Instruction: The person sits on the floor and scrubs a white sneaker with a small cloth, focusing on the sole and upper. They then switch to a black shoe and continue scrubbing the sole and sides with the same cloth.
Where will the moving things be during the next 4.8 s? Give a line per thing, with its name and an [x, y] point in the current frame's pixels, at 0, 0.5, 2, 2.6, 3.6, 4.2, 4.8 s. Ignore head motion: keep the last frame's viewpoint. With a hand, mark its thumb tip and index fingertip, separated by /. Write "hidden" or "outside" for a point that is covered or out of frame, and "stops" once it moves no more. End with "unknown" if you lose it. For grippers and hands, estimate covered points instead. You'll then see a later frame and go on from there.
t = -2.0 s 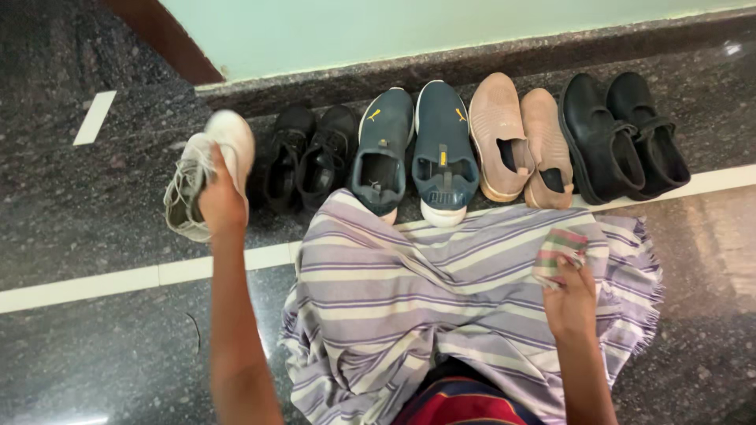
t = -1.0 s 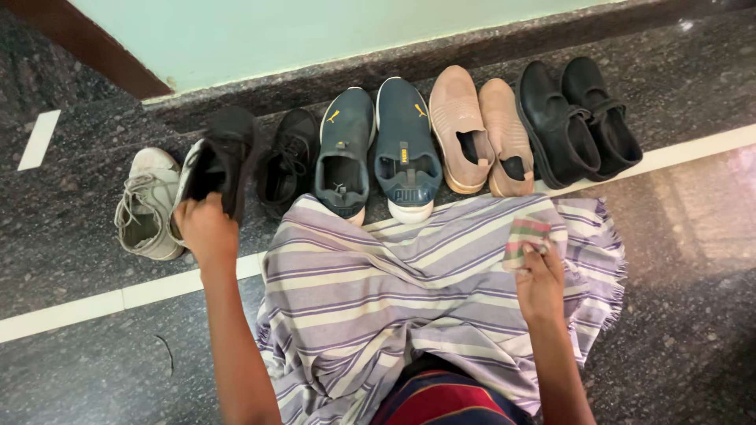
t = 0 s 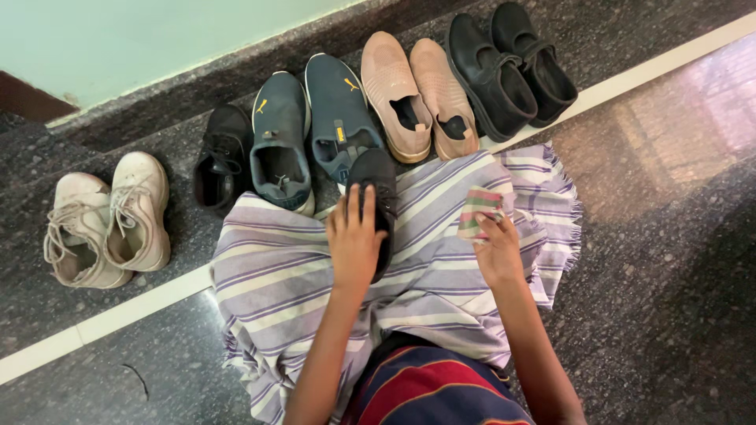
black lace-up shoe: [373, 207] [372, 220] [379, 216] [375, 206] [370, 217] [365, 220] [361, 220]
small pink and green checked cloth: [480, 214] [469, 218] [408, 165] [406, 170] [386, 179] [336, 192] [387, 180]
left hand: [381, 233]/[369, 198] [368, 218]/[375, 204] [377, 211]/[365, 216] [404, 231]/[394, 223] [365, 226]/[353, 216] [364, 226]/[357, 217] [351, 225]/[345, 224]
right hand: [481, 219]/[482, 205] [469, 224]/[470, 207] [410, 172]/[411, 164] [407, 172]/[408, 164] [406, 186]/[391, 184] [345, 177]/[332, 179] [397, 195]/[384, 176]

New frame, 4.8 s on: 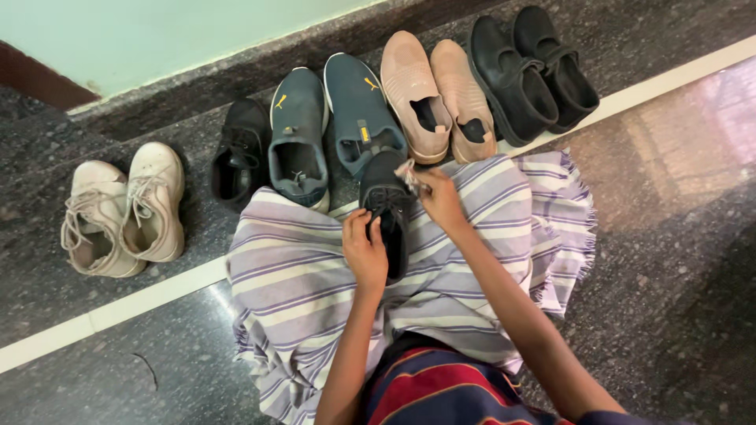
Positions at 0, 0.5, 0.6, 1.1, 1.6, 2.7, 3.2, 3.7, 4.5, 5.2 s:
black lace-up shoe: [385, 215] [374, 213] [377, 215] [375, 212] [365, 212] [374, 217] [369, 215] [352, 220] [375, 241] [401, 240]
small pink and green checked cloth: [409, 176] [391, 139] [360, 150] [361, 143] [382, 246] [376, 181] [399, 260] [390, 287] [406, 214] [407, 176]
left hand: [374, 220]/[368, 218] [364, 238]/[344, 227] [373, 241]/[351, 227] [370, 257]/[373, 247] [369, 250]/[367, 243] [361, 258]/[364, 241] [365, 260]/[363, 237] [368, 245]/[375, 233] [373, 251]/[402, 263] [394, 272]/[405, 275]
right hand: [419, 191]/[407, 172] [403, 151]/[394, 132] [383, 153]/[365, 139] [380, 152]/[365, 131] [408, 261]/[387, 254] [405, 202]/[382, 188] [426, 280]/[401, 269] [403, 312]/[393, 305] [419, 229]/[413, 224] [416, 185]/[409, 168]

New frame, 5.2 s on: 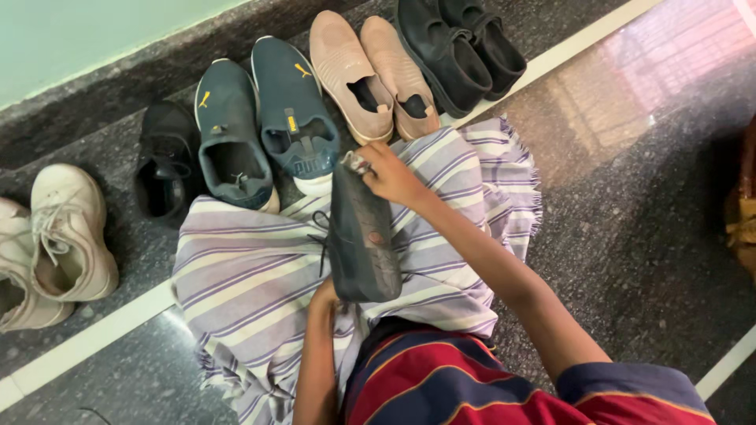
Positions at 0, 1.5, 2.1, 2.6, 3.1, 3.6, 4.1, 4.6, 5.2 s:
black lace-up shoe: [361, 230] [364, 227] [353, 242] [354, 242] [356, 240] [359, 236] [364, 229] [346, 212] [363, 204]
small pink and green checked cloth: [357, 164] [359, 165] [349, 173] [351, 173] [354, 174] [357, 197] [350, 158] [394, 185] [373, 169]
left hand: [360, 264]/[372, 265] [375, 276]/[379, 262] [372, 282]/[376, 269] [371, 281]/[374, 268] [370, 282]/[373, 268] [373, 278]/[375, 262] [376, 276]/[375, 257] [346, 248]/[338, 246] [363, 241]/[359, 242]
right hand: [367, 172]/[357, 155] [368, 180]/[357, 156] [360, 181]/[350, 165] [366, 183]/[354, 166] [364, 183]/[355, 166] [377, 206]/[358, 193] [354, 162]/[357, 140] [385, 188]/[386, 166] [381, 166]/[366, 159]

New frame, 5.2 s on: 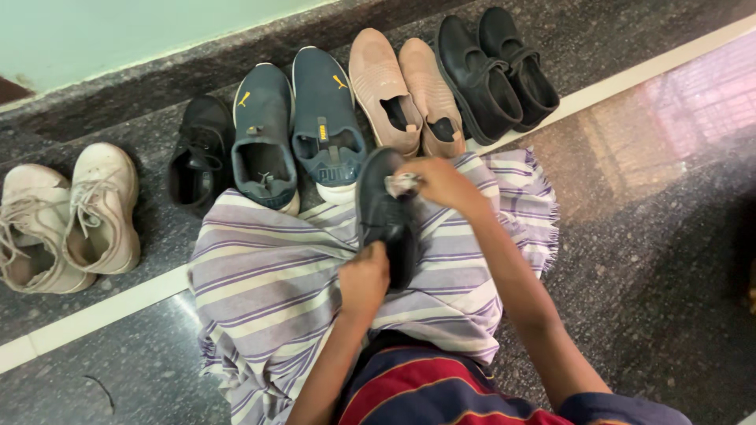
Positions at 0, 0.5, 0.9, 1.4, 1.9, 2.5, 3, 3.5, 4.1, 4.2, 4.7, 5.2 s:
black lace-up shoe: [386, 217] [389, 217] [392, 229] [391, 215] [359, 200] [355, 200] [369, 203] [377, 193] [387, 189] [387, 194] [349, 211] [349, 207]
small pink and green checked cloth: [402, 184] [385, 182] [391, 203] [382, 183] [359, 240] [332, 254] [368, 307] [373, 189] [405, 174] [398, 151] [331, 201] [385, 192]
left hand: [382, 253]/[377, 253] [402, 258]/[403, 251] [369, 241]/[360, 225] [382, 230]/[373, 202] [343, 228]/[340, 202] [333, 217]/[339, 202] [347, 223]/[341, 207] [370, 222]/[355, 202] [380, 197]/[355, 171] [382, 206]/[352, 174] [345, 220]/[314, 192] [339, 215]/[310, 193]
right hand: [409, 182]/[396, 174] [395, 194]/[386, 178] [395, 210]/[392, 194] [395, 192]/[377, 170] [373, 251]/[354, 235] [351, 267]/[333, 249] [373, 310]/[354, 299] [393, 205]/[373, 186] [412, 185]/[402, 162] [414, 169]/[399, 144] [354, 212]/[335, 187] [386, 188]/[375, 176]

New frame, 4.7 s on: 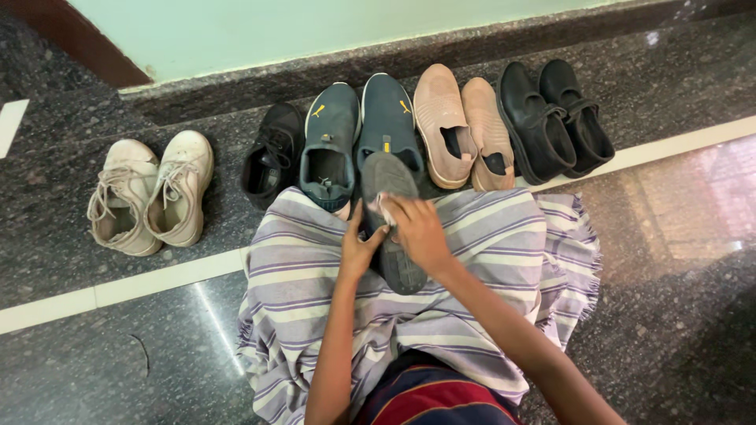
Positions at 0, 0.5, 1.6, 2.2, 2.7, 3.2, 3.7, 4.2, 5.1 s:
black lace-up shoe: [393, 223] [393, 219] [395, 224] [400, 219] [403, 217] [406, 209] [404, 204] [404, 210] [407, 210]
small pink and green checked cloth: [383, 208] [431, 211] [376, 167] [399, 205] [429, 293] [428, 251] [447, 233] [379, 132] [431, 248]
left hand: [388, 230]/[364, 199] [383, 224]/[359, 200] [384, 229]/[366, 203] [391, 227]/[367, 213] [394, 222]/[363, 213] [385, 237]/[371, 207] [383, 240]/[378, 220] [396, 252]/[390, 252] [403, 267]/[397, 268]
right hand: [402, 222]/[389, 195] [433, 207]/[424, 194] [392, 177]/[380, 152] [419, 212]/[400, 196] [449, 305]/[428, 289] [438, 262]/[431, 243] [449, 242]/[447, 227] [396, 137]/[377, 126] [422, 271]/[417, 244]

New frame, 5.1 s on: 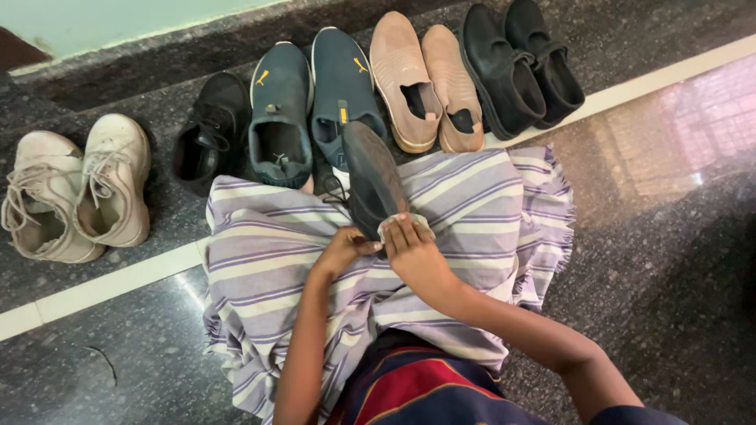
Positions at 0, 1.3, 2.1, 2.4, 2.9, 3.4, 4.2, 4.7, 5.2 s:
black lace-up shoe: [376, 187] [354, 184] [342, 184] [342, 192] [343, 191] [366, 186] [358, 183] stops
small pink and green checked cloth: [404, 227] [410, 240] [401, 204] [346, 118] [392, 92] [370, 122] [355, 200] [355, 200] [350, 197]
left hand: [379, 246]/[373, 249] [327, 213]/[344, 204] [325, 206]/[356, 200] [328, 207]/[359, 199] [332, 207]/[358, 199] [358, 220]/[355, 212] [323, 211]/[342, 189] [360, 215]/[357, 198] [338, 216]/[368, 194]
right hand: [398, 252]/[390, 225] [420, 248]/[413, 228] [415, 207]/[407, 191] [360, 127]/[345, 109] [413, 88]/[391, 90] [391, 122]/[385, 117] [365, 194]/[365, 172] [364, 202]/[369, 182] [365, 231]/[356, 207]

